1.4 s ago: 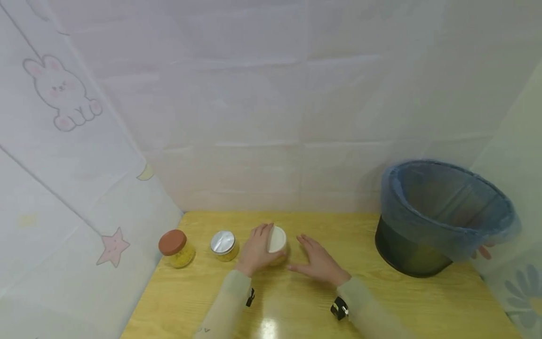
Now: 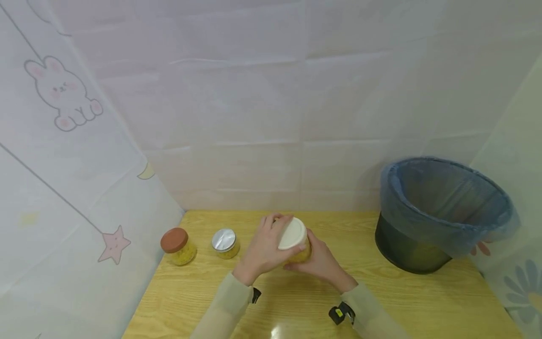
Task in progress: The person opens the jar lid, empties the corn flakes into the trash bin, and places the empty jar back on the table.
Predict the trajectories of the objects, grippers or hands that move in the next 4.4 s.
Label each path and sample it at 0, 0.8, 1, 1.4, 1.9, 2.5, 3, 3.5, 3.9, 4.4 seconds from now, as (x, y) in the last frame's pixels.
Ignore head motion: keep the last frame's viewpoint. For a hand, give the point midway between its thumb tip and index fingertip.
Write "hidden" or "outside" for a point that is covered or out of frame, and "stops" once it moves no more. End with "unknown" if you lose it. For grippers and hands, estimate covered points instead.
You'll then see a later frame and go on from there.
clear plastic jar: (295, 244) (298, 250) (297, 251) (296, 248) (295, 248) (294, 244) (295, 247) (298, 247) (298, 246) (308, 236)
white jar lid: (290, 234) (291, 237) (291, 237) (291, 235) (290, 235) (290, 231) (290, 233) (293, 234) (293, 233) (306, 223)
right hand: (295, 246) (296, 251) (294, 253) (292, 249) (291, 248) (293, 245) (294, 247) (297, 247) (298, 245) (310, 237)

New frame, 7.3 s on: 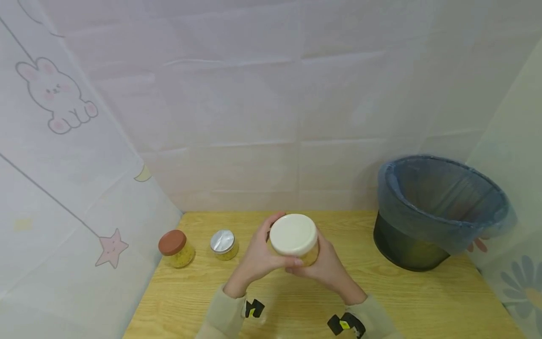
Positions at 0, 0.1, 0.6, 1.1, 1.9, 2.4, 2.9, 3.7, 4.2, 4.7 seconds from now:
clear plastic jar: (297, 247) (300, 245) (306, 240) (299, 247) (303, 244) (306, 243) (297, 251) (298, 254) (301, 251) (303, 249)
white jar lid: (293, 234) (296, 232) (303, 228) (293, 234) (299, 231) (301, 231) (290, 240) (291, 243) (277, 231) (268, 227)
left hand: (298, 237) (297, 238) (291, 237) (297, 235) (295, 239) (292, 237) (302, 239) (304, 245) (291, 232) (280, 229)

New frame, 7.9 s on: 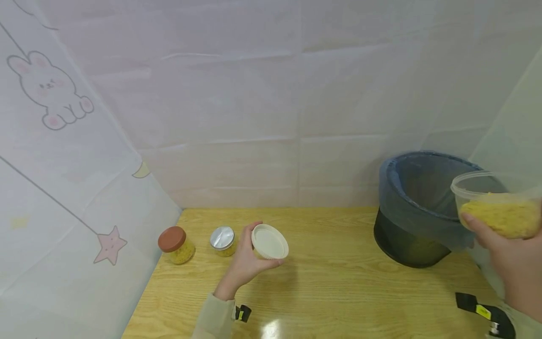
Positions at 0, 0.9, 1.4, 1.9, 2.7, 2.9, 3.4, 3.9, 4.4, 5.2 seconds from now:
right hand: (513, 202) (533, 209) (530, 216) unknown

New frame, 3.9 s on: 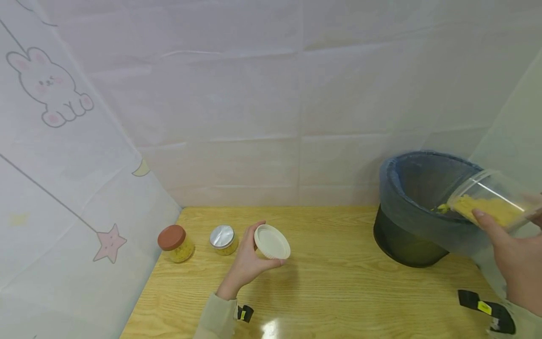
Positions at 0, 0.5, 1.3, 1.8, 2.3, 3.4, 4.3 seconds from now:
clear plastic jar: (491, 202) (490, 201) (491, 203) (491, 202) (491, 202) (486, 198) (475, 188)
right hand: (521, 200) (529, 201) (532, 202) (532, 203) (532, 202) (520, 194) (505, 179)

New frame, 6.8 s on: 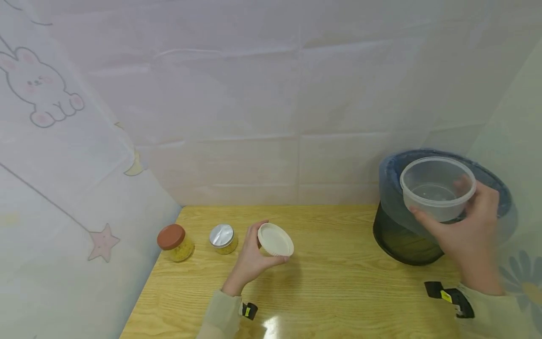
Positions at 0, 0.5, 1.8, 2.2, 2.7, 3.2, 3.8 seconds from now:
clear plastic jar: (437, 188) (413, 204) (354, 242) (353, 242) (349, 239) stops
white jar lid: (276, 240) (281, 238) (302, 245) (307, 246) (308, 243) stops
left hand: (284, 240) (289, 237) (308, 244) (312, 247) (310, 246) (308, 245) (308, 242)
right hand: (443, 196) (413, 209) (364, 247) (362, 247) (359, 245) stops

